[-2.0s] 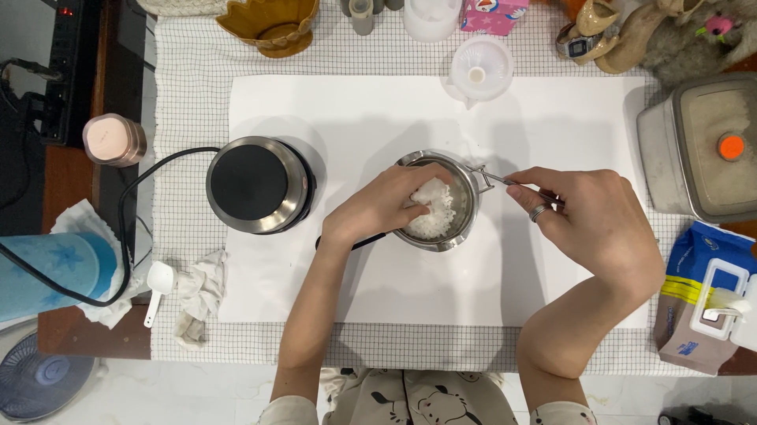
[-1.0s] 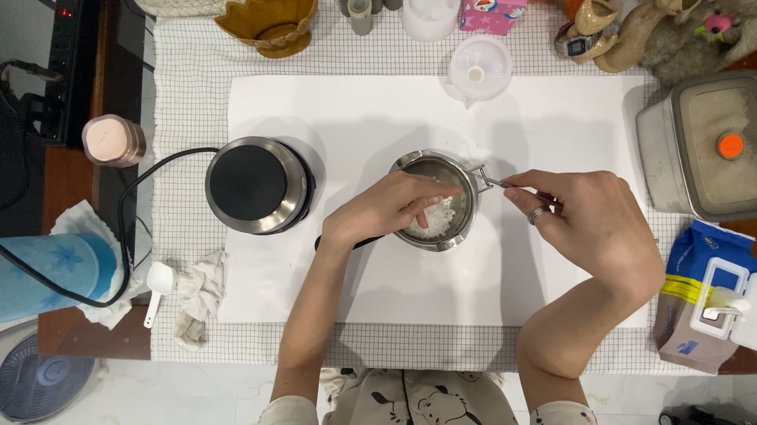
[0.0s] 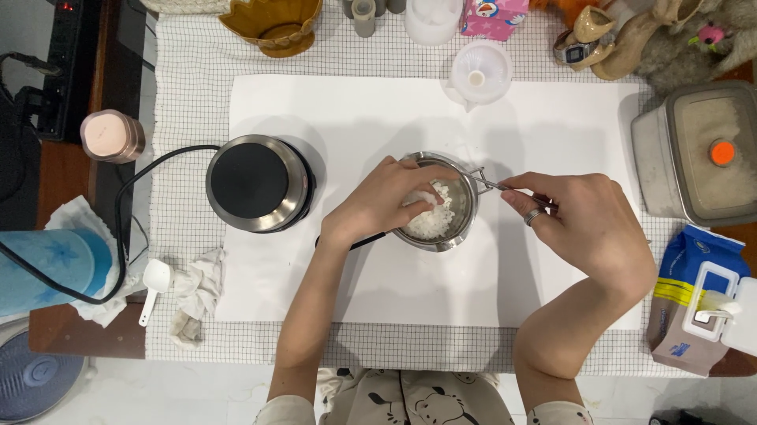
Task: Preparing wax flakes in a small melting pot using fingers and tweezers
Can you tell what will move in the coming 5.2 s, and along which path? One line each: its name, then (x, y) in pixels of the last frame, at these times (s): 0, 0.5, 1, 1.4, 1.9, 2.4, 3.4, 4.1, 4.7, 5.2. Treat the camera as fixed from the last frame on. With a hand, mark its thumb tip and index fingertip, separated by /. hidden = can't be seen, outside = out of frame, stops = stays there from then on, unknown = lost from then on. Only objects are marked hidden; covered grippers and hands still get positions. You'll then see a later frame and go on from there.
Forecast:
long thin metal tool: (523, 192) (522, 192) (523, 192) (464, 194) (538, 217) (460, 199) (393, 186) (421, 182) (411, 179) (400, 176)
small white wipe: (423, 197) (428, 196) (426, 150) (402, 166) (445, 188) (404, 168) (358, 156) (367, 162) (373, 158) (359, 156)
left hand: (423, 205)/(456, 178) (435, 205)/(440, 197) (423, 150)/(439, 137) (417, 139)/(405, 157) (453, 170)/(463, 178) (404, 138)/(425, 145) (332, 125)/(364, 129) (382, 127)/(404, 147) (352, 127)/(386, 137) (327, 129)/(367, 133)
right hand: (512, 194)/(506, 191) (515, 193)/(505, 190) (511, 195)/(504, 184) (474, 200)/(466, 189) (533, 215)/(522, 210) (478, 206)/(466, 189) (420, 199)/(400, 180) (459, 197)/(425, 186) (433, 185)/(411, 185) (408, 180)/(401, 180)

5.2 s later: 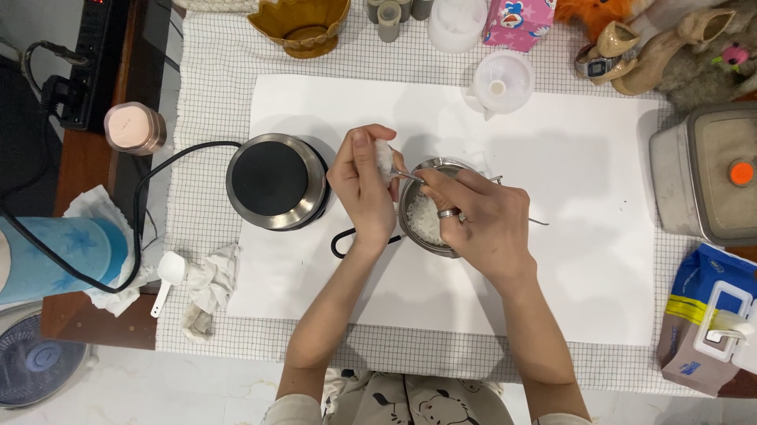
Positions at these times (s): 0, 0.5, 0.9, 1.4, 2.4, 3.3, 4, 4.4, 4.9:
long thin metal tool: (422, 181) (444, 174) (502, 185) (510, 181) (520, 202) (504, 197) (526, 190) (526, 205) (512, 195)
small white wipe: (384, 159) (409, 171) (430, 182) (424, 185) (440, 205) (430, 202) (445, 191) (438, 174) (440, 173)
left hand: (355, 131)/(393, 137) (380, 141)/(418, 146) (467, 173)/(464, 175) (465, 174)/(469, 164) (467, 208)/(481, 201) (463, 213)/(451, 204) (456, 215)/(477, 176) (458, 201)/(462, 152) (455, 182)/(465, 152)
right hand: (430, 185)/(423, 185) (453, 186)/(440, 173) (513, 183)/(497, 177) (515, 183)/(505, 170) (494, 205)/(483, 197) (483, 199)/(482, 197) (509, 187)/(506, 192) (516, 202)/(515, 202) (519, 196)/(514, 191)

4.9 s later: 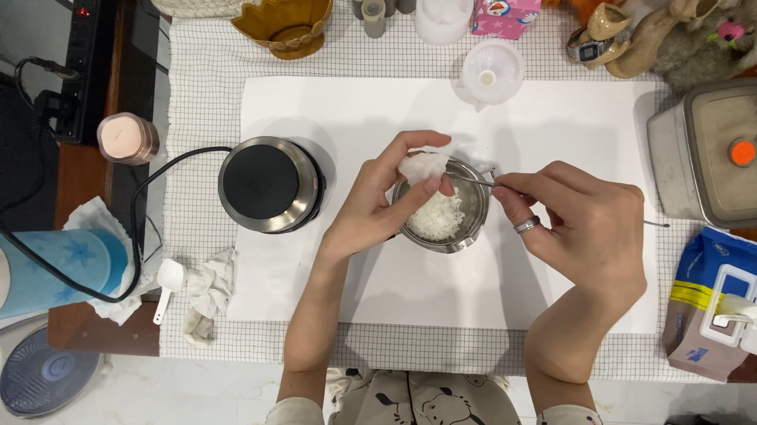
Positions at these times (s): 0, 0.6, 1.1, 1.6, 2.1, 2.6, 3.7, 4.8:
long thin metal tool: (499, 187) (498, 194) (477, 187) (467, 187) (487, 192) (506, 203) (516, 190) (512, 179)
small white wipe: (423, 168) (425, 172) (420, 164) (414, 163) (434, 172) (434, 172) (460, 181) (450, 180)
left hand: (438, 177)/(447, 145) (431, 169)/(428, 180) (430, 164)/(424, 178) (419, 166)/(414, 175) (437, 181)/(443, 165) (436, 176)/(447, 168) (450, 190)/(462, 177) (445, 167)/(461, 171)
right hand: (506, 187)/(501, 183) (506, 188)/(502, 189) (492, 186)/(488, 177) (489, 185)/(478, 186) (504, 196)/(493, 199) (516, 203)/(504, 206) (478, 186)/(478, 174) (471, 184)/(471, 185)

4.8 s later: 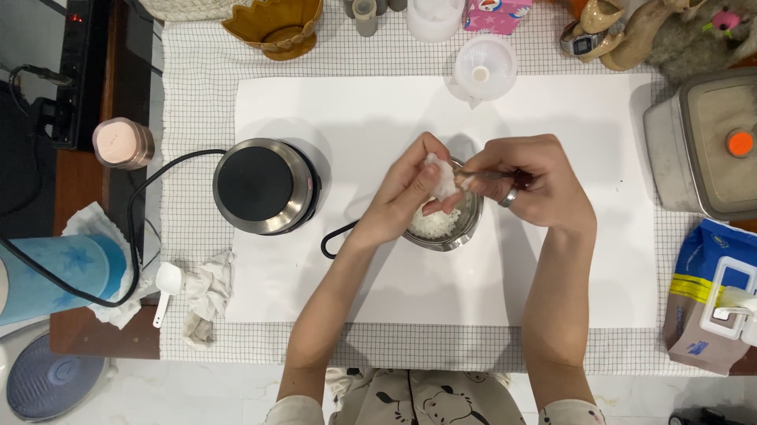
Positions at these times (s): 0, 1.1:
long thin metal tool: (504, 175) (519, 168)
small white wipe: (442, 177) (427, 191)
left hand: (436, 164)/(453, 168) (444, 198)/(458, 177)
right hand: (464, 181)/(463, 181) (474, 182)/(484, 175)

